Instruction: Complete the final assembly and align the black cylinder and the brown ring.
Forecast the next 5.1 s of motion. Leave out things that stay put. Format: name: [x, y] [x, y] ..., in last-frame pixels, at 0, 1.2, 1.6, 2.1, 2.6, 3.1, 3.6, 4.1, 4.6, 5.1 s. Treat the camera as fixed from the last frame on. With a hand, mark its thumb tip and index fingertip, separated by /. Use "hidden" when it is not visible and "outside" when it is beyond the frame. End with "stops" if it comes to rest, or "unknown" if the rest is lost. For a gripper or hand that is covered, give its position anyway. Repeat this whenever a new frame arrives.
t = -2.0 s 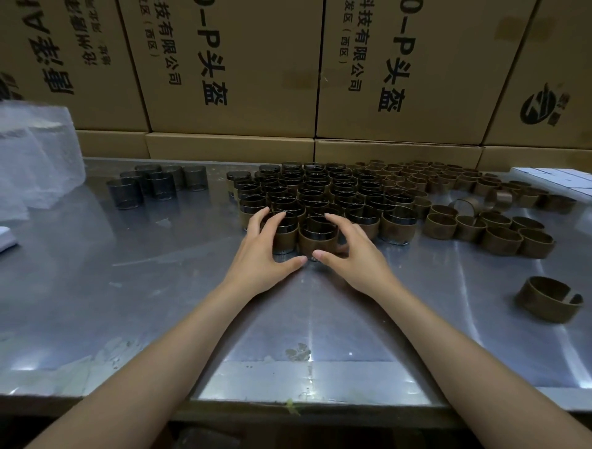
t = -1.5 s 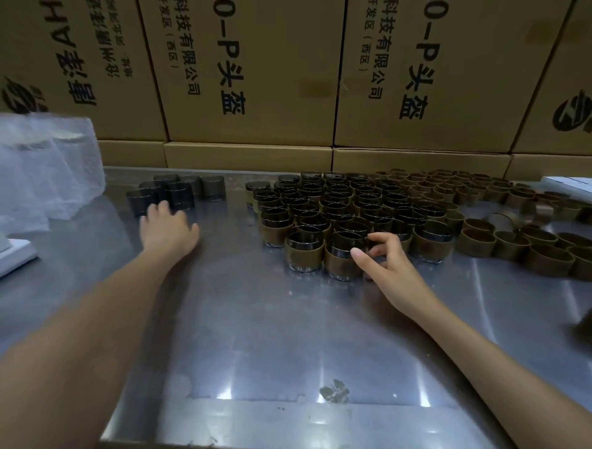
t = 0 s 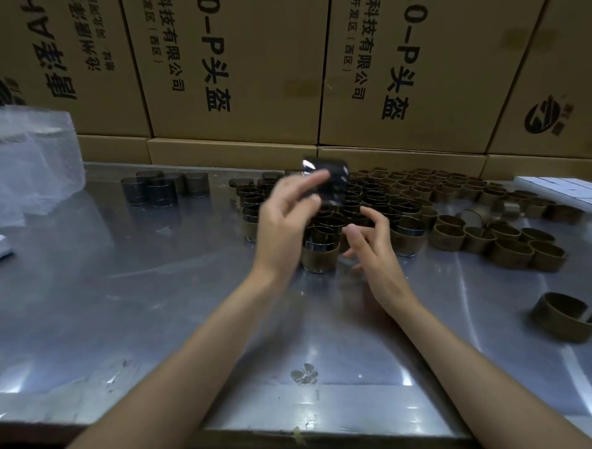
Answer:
smoky black glass cylinder: [325, 182] [362, 276] [362, 277] [363, 275] [366, 279] [366, 279] [366, 279] [364, 277] [354, 275] [357, 263]
brown split ring: [447, 238] [447, 238] [444, 236] [442, 233] [404, 244] [386, 262] [371, 249] [365, 249] [358, 247] [361, 236]
left hand: [315, 198]/[327, 171] [372, 288]/[348, 247] [370, 287]/[348, 246] [370, 285]/[352, 248] [375, 265]/[355, 224] [376, 255]/[367, 252] [360, 240]/[357, 257] [365, 254]/[354, 258] [345, 244]/[349, 248] [342, 231]/[359, 229]
right hand: [343, 227]/[356, 205] [379, 218]/[377, 239] [434, 246]/[455, 230] [438, 233]/[445, 230] [418, 209]/[413, 251] [394, 217]/[381, 240] [377, 230]/[363, 237] [376, 234]/[359, 239] [363, 246]/[351, 232] [369, 237]/[349, 223]

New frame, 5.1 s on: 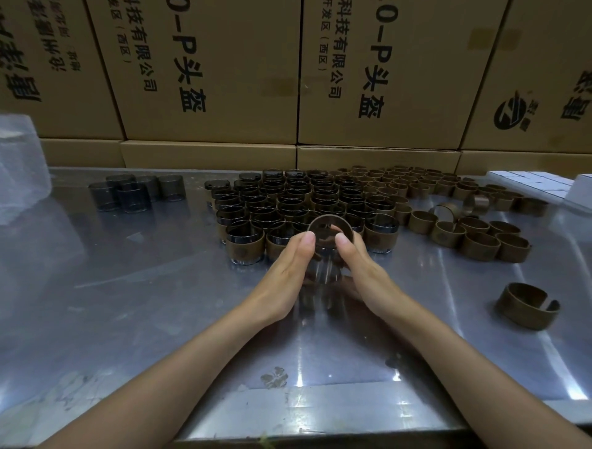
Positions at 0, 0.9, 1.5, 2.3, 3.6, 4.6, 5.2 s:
smoky black glass cylinder: [326, 262] [323, 254] [328, 251] [341, 267] [323, 245] [319, 241] [324, 238]
brown split ring: [330, 234] [324, 235] [328, 243] [338, 257] [322, 249] [317, 244] [324, 244]
left hand: [311, 230]/[331, 228] [302, 228]/[320, 233] [323, 240]/[338, 253] [326, 261]/[347, 254] [287, 254]/[271, 214] [230, 204]/[218, 197] [155, 215]/[150, 203]
right hand: [337, 235]/[321, 222] [342, 228]/[322, 220] [343, 248]/[319, 248] [363, 239]/[308, 247] [317, 255]/[323, 236] [298, 251]/[301, 239] [262, 280]/[263, 273]

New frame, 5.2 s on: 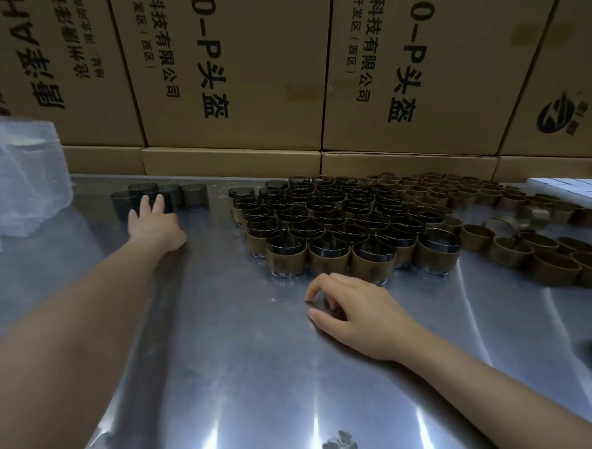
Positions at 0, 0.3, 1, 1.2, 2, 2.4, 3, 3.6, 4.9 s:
smoky black glass cylinder: [159, 202] [158, 202] [196, 231] [236, 220] [432, 329] [428, 339] [436, 343] [430, 339] [415, 334]
brown split ring: [510, 253] [510, 253] [510, 253] [510, 253] [510, 253] [510, 253] [512, 250] [469, 223] [384, 277]
left hand: [179, 227]/[173, 214] [173, 224]/[165, 216] [192, 231]/[200, 216] [218, 202]/[227, 182] [374, 324]/[366, 281] [383, 330]/[367, 286] [385, 326]/[364, 288] [386, 324]/[366, 291] [370, 265]/[375, 263]
right hand: [306, 309]/[306, 299] [305, 311]/[304, 300] [308, 309]/[311, 298] [307, 303]/[311, 281] [376, 329]/[391, 292] [422, 250]/[422, 279] [490, 266]/[509, 251] [494, 207]/[470, 217] [398, 272]/[369, 262]

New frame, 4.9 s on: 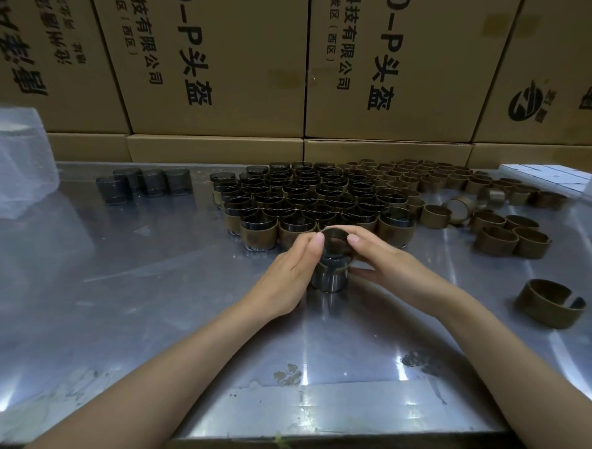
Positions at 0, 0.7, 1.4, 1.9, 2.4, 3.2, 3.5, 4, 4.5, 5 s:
smoky black glass cylinder: [330, 272] [327, 275] [329, 253] [327, 245] [341, 249] [331, 263] [356, 244] [373, 242] stops
brown split ring: [336, 244] [331, 243] [330, 229] [328, 227] [341, 242] [331, 259] [355, 246] [371, 247] stops
left hand: [321, 233]/[333, 235] [316, 231]/[333, 235] [310, 222]/[328, 231] [307, 225]/[320, 212] [326, 252]/[347, 243] [299, 206]/[326, 255] [310, 227]/[327, 226] [290, 229]/[305, 238] [218, 192]/[229, 191] [146, 213]/[130, 209]
right hand: [346, 238]/[323, 231] [337, 243]/[320, 228] [348, 225]/[321, 227] [345, 227]/[322, 228] [368, 262]/[321, 246] [340, 242]/[338, 255] [359, 229]/[359, 236] [376, 235]/[374, 238] [321, 265]/[320, 265] [305, 281]/[311, 281]

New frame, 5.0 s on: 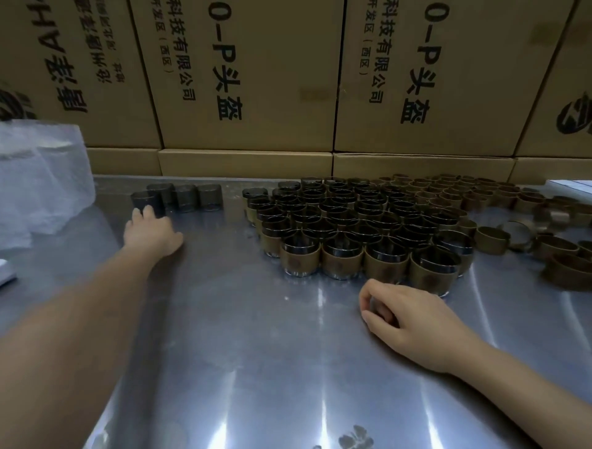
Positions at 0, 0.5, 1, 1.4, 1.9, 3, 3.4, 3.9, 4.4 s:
smoky black glass cylinder: [147, 203] [151, 200] [150, 200] [136, 211] [199, 244] [395, 320] [390, 320] [387, 317] [386, 317]
left hand: [179, 231]/[164, 226] [171, 217]/[160, 213] [171, 218]/[157, 212] [166, 226]/[150, 230] [206, 211]/[205, 221] [354, 255]/[379, 283] [342, 251]/[366, 285] [343, 251]/[364, 289] [344, 251]/[364, 291]
right hand: [360, 316]/[366, 316] [361, 319]/[366, 317] [359, 318]/[365, 318] [359, 318]/[367, 316] [360, 313]/[372, 315] [374, 335]/[388, 293] [502, 222]/[487, 233] [482, 251]/[496, 236] [489, 234]/[496, 235]

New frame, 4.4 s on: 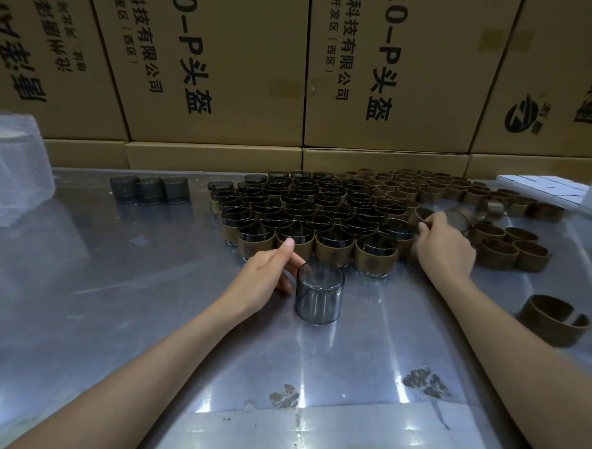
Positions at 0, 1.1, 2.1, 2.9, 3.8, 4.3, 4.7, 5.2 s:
smoky black glass cylinder: [319, 293] [315, 295] [315, 295] [316, 286] [319, 268] [323, 260] [329, 272] [337, 321]
brown split ring: [432, 225] [336, 262] [323, 262] [321, 264] [324, 253] [325, 253] [332, 263] [338, 304]
left hand: [290, 237]/[308, 272] [306, 240]/[328, 219] [304, 249]/[314, 263] [317, 270]/[325, 255] [304, 244]/[318, 252] [305, 248]/[312, 235] [317, 259]/[334, 263] [314, 325]/[339, 292]
right hand: [426, 222]/[433, 223] [369, 244]/[343, 271] [333, 265]/[344, 283] [323, 281]/[319, 254] [335, 272]/[323, 247] [337, 269]/[316, 248] [351, 288]/[313, 267] [379, 342]/[314, 303]

